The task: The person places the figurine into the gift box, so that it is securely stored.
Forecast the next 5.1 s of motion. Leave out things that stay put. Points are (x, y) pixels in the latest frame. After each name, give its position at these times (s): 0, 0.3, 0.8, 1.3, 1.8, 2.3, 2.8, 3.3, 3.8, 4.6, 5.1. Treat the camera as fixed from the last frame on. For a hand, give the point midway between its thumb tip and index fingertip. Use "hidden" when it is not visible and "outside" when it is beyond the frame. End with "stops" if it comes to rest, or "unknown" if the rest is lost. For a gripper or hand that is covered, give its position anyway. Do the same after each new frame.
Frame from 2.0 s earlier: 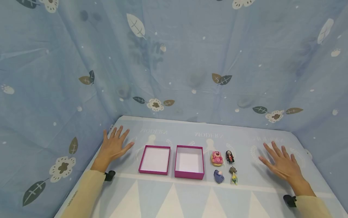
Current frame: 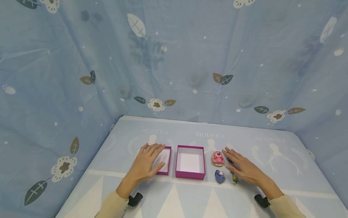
pink bear figurine: (218, 159) (218, 159) (218, 159) (218, 159) (218, 159) (218, 159) (218, 159) (218, 158) (219, 157) (215, 154) (206, 154)
left hand: (163, 155) (171, 161) (174, 163) (176, 165) stops
right hand: (224, 159) (222, 159) (220, 158) (219, 158) (218, 158) (217, 158) (217, 160) (217, 159) (218, 159) (214, 155) (205, 156)

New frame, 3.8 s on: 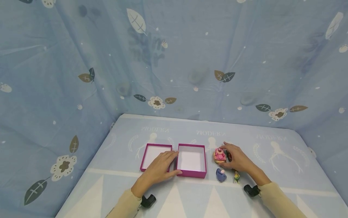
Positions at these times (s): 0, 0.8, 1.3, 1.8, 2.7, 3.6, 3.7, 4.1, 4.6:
pink bear figurine: (220, 156) (216, 153) (207, 153) (200, 153) (196, 154) (192, 156) (191, 156) stops
right hand: (219, 157) (215, 154) (206, 155) (199, 155) (194, 155) (191, 157) (190, 158) (190, 158) (187, 157)

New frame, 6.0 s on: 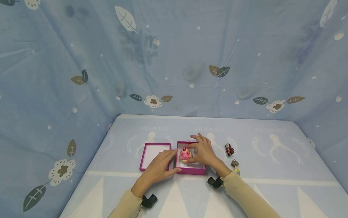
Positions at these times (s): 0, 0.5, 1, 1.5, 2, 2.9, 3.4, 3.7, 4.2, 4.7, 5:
right hand: (184, 156) (183, 157) (184, 157) (185, 160) (186, 159) (185, 157) (185, 157) (184, 156) (194, 153) (213, 157) (215, 167)

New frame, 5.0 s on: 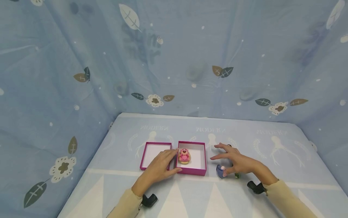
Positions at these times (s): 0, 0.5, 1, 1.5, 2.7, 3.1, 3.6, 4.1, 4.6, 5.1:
blue figurine: (221, 171) (221, 171) (221, 172) (222, 171) (221, 171) (221, 171) (222, 166) (220, 162) (215, 158) (209, 155)
right hand: (216, 168) (215, 172) (217, 175) (221, 172) (219, 171) (218, 171) (219, 167) (218, 162) (213, 159) (206, 156)

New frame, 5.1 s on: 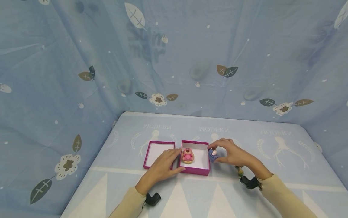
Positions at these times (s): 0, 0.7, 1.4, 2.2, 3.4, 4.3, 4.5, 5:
blue figurine: (213, 155) (205, 153) (202, 153) (195, 155) (191, 161) (191, 163) stops
right hand: (210, 156) (201, 155) (199, 154) (192, 156) (188, 164) stops

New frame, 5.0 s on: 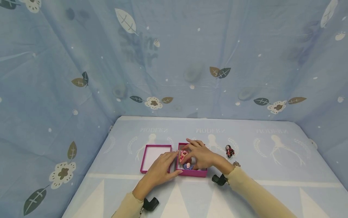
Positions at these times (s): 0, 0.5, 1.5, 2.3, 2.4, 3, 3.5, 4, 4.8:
right hand: (186, 168) (186, 168) (186, 167) (196, 157) (200, 157) (218, 158) (230, 150) (225, 150) (229, 152)

